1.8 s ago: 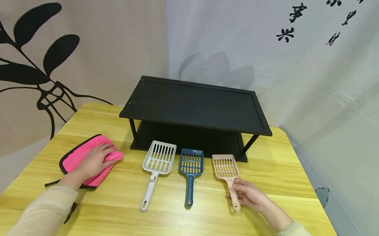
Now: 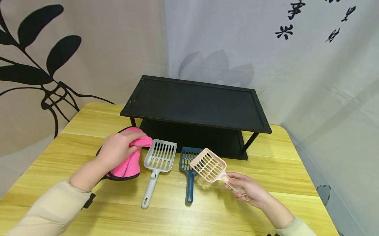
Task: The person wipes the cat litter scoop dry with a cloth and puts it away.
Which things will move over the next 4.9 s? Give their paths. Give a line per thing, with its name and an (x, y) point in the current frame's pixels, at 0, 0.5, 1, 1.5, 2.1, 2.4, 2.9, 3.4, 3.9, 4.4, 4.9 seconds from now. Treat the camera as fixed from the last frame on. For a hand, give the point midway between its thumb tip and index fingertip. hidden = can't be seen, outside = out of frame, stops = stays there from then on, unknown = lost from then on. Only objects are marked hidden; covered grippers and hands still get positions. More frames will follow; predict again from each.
pink cloth with black trim: (125, 154) (151, 151) (173, 163) (177, 161) (175, 158) (170, 155) (158, 149) (173, 157) (171, 158) (162, 156) (152, 152)
beige litter scoop: (216, 170) (203, 171) (196, 174) (203, 167) (202, 161) (202, 160) (200, 166) (192, 170) (193, 170) (195, 167) (200, 165)
left hand: (140, 143) (166, 143) (196, 163) (192, 166) (187, 168) (181, 165) (171, 146) (189, 155) (186, 151) (177, 144) (166, 139)
right hand: (221, 177) (209, 177) (199, 174) (204, 169) (207, 166) (209, 165) (208, 170) (199, 171) (200, 170) (203, 170) (207, 170)

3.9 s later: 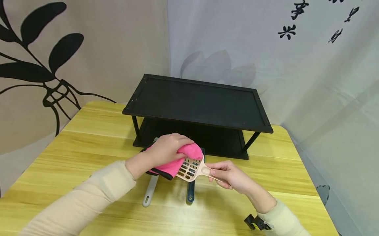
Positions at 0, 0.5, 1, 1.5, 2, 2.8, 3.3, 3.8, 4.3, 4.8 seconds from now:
pink cloth with black trim: (173, 157) (165, 154) (155, 151) (171, 158) (170, 155) (161, 147) (173, 156) (170, 156) (174, 149) (178, 154)
beige litter scoop: (195, 168) (197, 166) (201, 164) (198, 160) (197, 157) (204, 161) (198, 170) (199, 169) (212, 160) (205, 163)
left hand: (188, 150) (179, 143) (168, 138) (184, 146) (183, 143) (172, 131) (187, 146) (185, 148) (178, 133) (187, 140)
right hand: (202, 169) (204, 169) (209, 169) (201, 163) (202, 163) (212, 167) (206, 170) (209, 169) (222, 163) (214, 164)

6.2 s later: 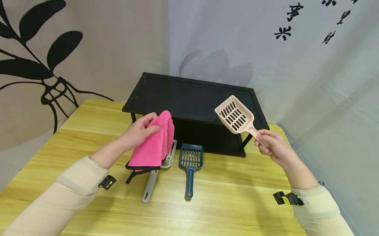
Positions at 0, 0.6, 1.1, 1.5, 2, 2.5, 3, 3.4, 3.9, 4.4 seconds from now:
pink cloth with black trim: (153, 142) (154, 143) (151, 143) (147, 142) (147, 143) (143, 141) (140, 142) (143, 142) (144, 142) (154, 142)
beige litter scoop: (240, 121) (244, 114) (244, 114) (243, 112) (243, 104) stops
blue litter scoop: (191, 165) (191, 165) (191, 165) (191, 165) (191, 165) (191, 165) (191, 165) (191, 165) (201, 163) (205, 163)
left hand: (156, 127) (158, 125) (153, 126) (147, 125) (144, 125) (140, 123) (139, 120) (143, 120) (145, 120) (163, 123)
right hand: (251, 137) (250, 126) (256, 131) (257, 134) (249, 125) (252, 124) (209, 165) (191, 174) (205, 172) (215, 173)

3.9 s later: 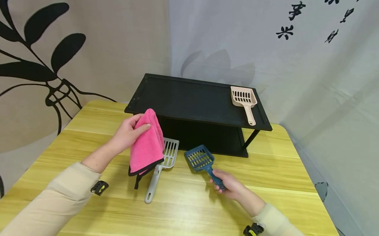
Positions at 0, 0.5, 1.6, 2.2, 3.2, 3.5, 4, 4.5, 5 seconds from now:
pink cloth with black trim: (146, 143) (156, 142) (183, 154) (179, 145) (184, 149) (180, 150) (173, 146) (175, 147) (168, 143)
blue litter scoop: (203, 163) (207, 163) (207, 154) (208, 154) (198, 165) (196, 167) (197, 167) (200, 166) (205, 159)
left hand: (147, 121) (165, 123) (194, 163) (186, 157) (192, 155) (189, 157) (181, 154) (183, 156) (178, 152)
right hand: (207, 172) (217, 173) (216, 164) (218, 164) (211, 170) (208, 171) (210, 172) (214, 173) (218, 167)

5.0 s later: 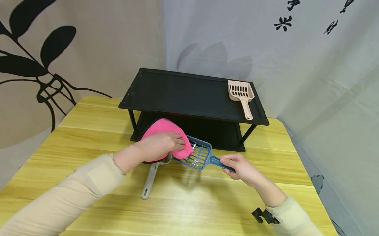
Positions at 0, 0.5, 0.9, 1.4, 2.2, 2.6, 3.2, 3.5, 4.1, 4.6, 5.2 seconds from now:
pink cloth with black trim: (164, 140) (161, 145) (175, 156) (178, 153) (170, 144) (176, 155) (176, 153) (178, 153) (179, 159) (177, 158) (169, 148)
blue litter scoop: (201, 155) (210, 153) (210, 151) (204, 150) (210, 158) (207, 171) (215, 162) (212, 156) (205, 157) (210, 158) (222, 145)
left hand: (174, 148) (170, 130) (181, 139) (181, 134) (174, 129) (186, 143) (181, 139) (184, 139) (188, 142) (187, 144) (172, 134)
right hand: (215, 163) (223, 162) (215, 160) (206, 162) (224, 168) (220, 172) (228, 163) (224, 159) (216, 161) (221, 160) (233, 153)

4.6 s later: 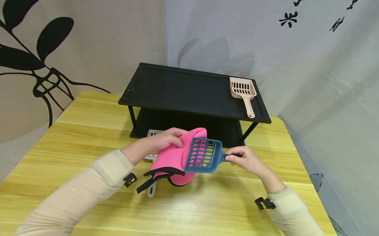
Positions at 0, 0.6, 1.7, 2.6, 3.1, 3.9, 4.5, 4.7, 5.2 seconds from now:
pink cloth with black trim: (178, 157) (170, 146) (158, 135) (158, 138) (152, 138) (134, 137) (125, 136) (122, 137) (122, 138)
blue litter scoop: (211, 156) (223, 143) (218, 105) (217, 98) (218, 95) (217, 90) stops
left hand: (188, 142) (173, 132) (156, 116) (159, 116) (153, 117) (134, 115) (125, 115) (120, 115) (121, 117)
right hand: (222, 159) (235, 151) (225, 118) (220, 120) (220, 116) (221, 114) (205, 125) (181, 147) (154, 175)

